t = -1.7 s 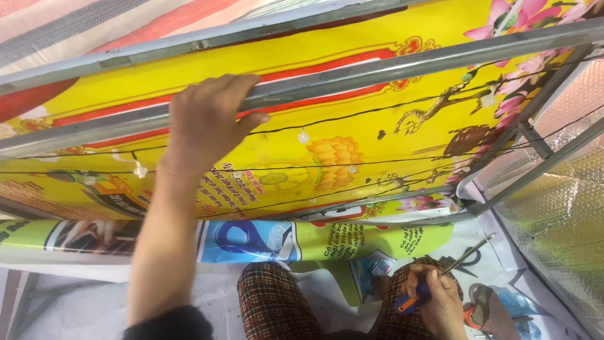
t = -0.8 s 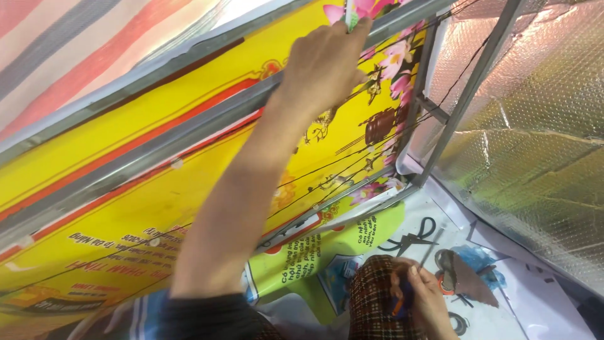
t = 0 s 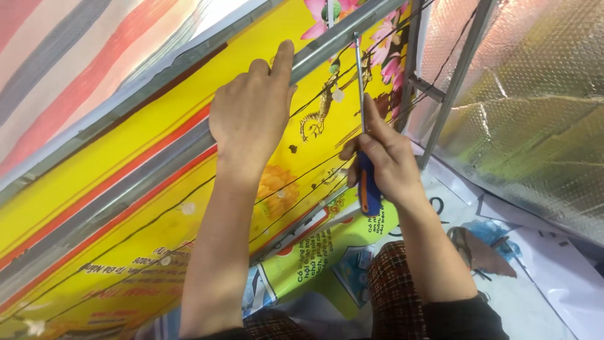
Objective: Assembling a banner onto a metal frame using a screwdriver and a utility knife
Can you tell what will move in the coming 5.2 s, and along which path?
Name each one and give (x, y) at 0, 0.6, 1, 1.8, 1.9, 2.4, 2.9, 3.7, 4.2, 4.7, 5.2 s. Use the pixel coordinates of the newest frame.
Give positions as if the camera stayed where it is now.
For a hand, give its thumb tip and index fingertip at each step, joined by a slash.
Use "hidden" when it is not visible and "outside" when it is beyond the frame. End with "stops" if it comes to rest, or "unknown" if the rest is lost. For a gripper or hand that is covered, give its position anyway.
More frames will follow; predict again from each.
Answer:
blue and orange screwdriver: (365, 142) (356, 133) (337, 153) (337, 152) (338, 145) (336, 142) (344, 167) (325, 229) (324, 233) (325, 229) (326, 226)
left hand: (285, 85)/(278, 40) (281, 83)/(275, 46) (279, 83)/(276, 49) (282, 89)/(275, 53) (281, 90)/(275, 54) (280, 94)/(275, 58) (287, 97)/(281, 61) (302, 189)/(303, 170) (294, 192)/(263, 153) (288, 197)/(237, 158) (276, 212)/(220, 177)
right hand: (364, 138)/(364, 95) (350, 121)/(359, 79) (340, 141)/(343, 98) (342, 132)/(343, 91) (343, 127)/(345, 87) (341, 124)/(346, 86) (344, 160)/(353, 114) (327, 232)/(319, 206) (324, 235)/(316, 209) (318, 228)/(309, 206) (319, 224)/(313, 212)

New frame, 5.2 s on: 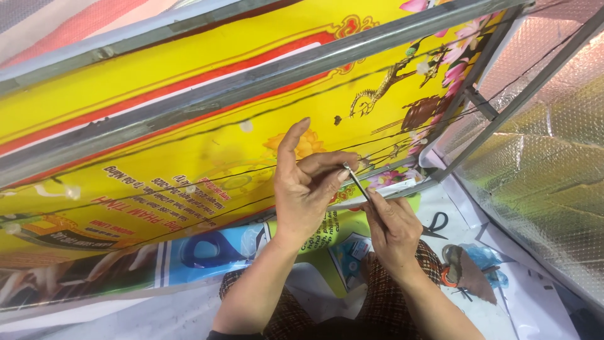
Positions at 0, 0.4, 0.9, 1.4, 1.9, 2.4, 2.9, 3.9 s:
blue and orange screwdriver: (376, 208) (341, 220) (323, 227) (312, 237) (313, 242) (309, 238) (320, 235) (386, 250)
left hand: (347, 173)/(307, 121) (252, 209)/(222, 188) outside (256, 241)/(247, 224) (255, 243)/(227, 220) (148, 281)/(111, 275) (231, 262)/(215, 250) (121, 295)/(80, 319)
right hand: (367, 204)/(369, 190) (341, 216)/(330, 207) (318, 229)/(309, 214) (308, 241)/(301, 227) (310, 242)/(302, 233) (309, 238)/(300, 228) (320, 239)/(313, 229) (369, 237)/(371, 214)

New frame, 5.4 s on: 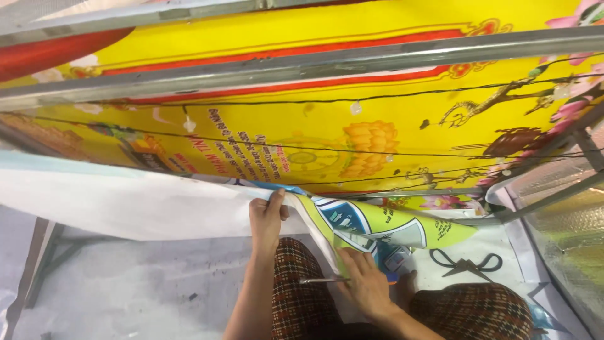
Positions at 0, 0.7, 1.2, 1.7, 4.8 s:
blue and orange screwdriver: (354, 280) (441, 185) (472, 144) (502, 102) (546, 181)
green printed banner with white back: (255, 210) (228, 199) (199, 185) (251, 171) (275, 223)
left hand: (280, 193)/(286, 208) (301, 206)/(297, 195) (273, 132)/(256, 100) (282, 75)/(270, 79) (303, 163)/(311, 148)
right hand: (335, 279)/(339, 246) (426, 175)/(422, 171) unknown

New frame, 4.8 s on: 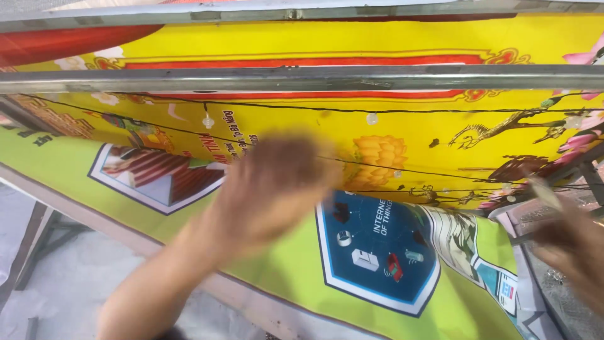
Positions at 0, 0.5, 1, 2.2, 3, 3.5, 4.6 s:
blue and orange screwdriver: (562, 217) (365, 177) (359, 179) (358, 175) (360, 186) (358, 188) (364, 184)
left hand: (322, 185)/(332, 171) (362, 134)/(362, 117) (352, 115)/(364, 110) (367, 100)/(347, 66) (362, 129)/(356, 59) (370, 116)/(363, 57) (375, 100)/(366, 55)
right hand: (526, 240)/(513, 189) (363, 177)/(348, 165) (356, 200)/(353, 165) (346, 197)/(350, 163) (348, 209)/(358, 175) (348, 213)/(349, 178) (352, 204)/(355, 169)

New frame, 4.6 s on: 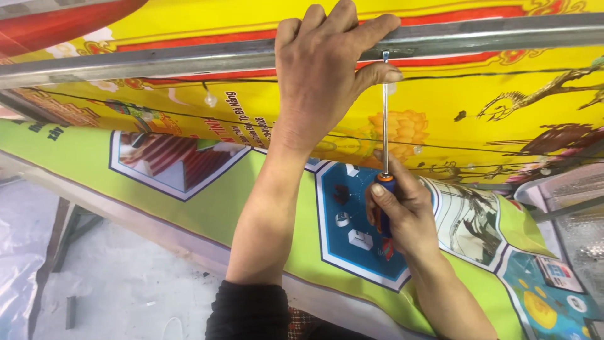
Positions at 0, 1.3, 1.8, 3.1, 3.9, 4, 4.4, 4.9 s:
blue and orange screwdriver: (385, 165) (388, 167) (399, 149) (394, 171) (394, 169) (399, 168) stops
left hand: (400, 68)/(392, 13) (407, 88)/(392, 19) (421, 64)/(382, 35) (425, 85)/(381, 31) (410, 87)/(410, 7) (409, 94)/(418, 10) (429, 100)/(419, 11) (429, 90)/(405, 23)
right hand: (371, 187)/(376, 149) (374, 190)/(377, 153) (384, 177)/(389, 138) (379, 194)/(384, 157) (382, 193)/(388, 154) (384, 192)/(393, 155) stops

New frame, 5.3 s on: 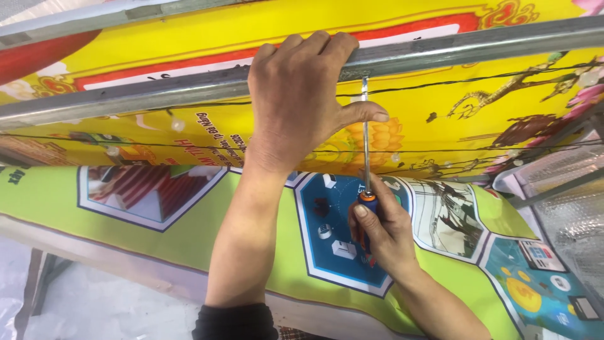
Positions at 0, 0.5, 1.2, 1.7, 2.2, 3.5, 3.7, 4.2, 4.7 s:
blue and orange screwdriver: (367, 183) (363, 185) (358, 184) (355, 186) (353, 184) (344, 221) (354, 218) (361, 209) (361, 213)
left hand: (387, 116)/(347, 43) (376, 111)/(346, 48) (366, 105)/(346, 44) (359, 114)/(349, 36) (363, 101)/(344, 45) (313, 179)/(313, 168) (314, 169)/(318, 167) (322, 168)/(311, 143) (330, 177)/(325, 147)
right hand: (355, 208)/(361, 170) (352, 211)/(355, 171) (349, 209)/(351, 168) (346, 212)/(351, 172) (343, 208)/(345, 168) (339, 244)/(340, 212) (351, 241)/(353, 211) (359, 225)/(365, 200) (352, 229)/(358, 207)

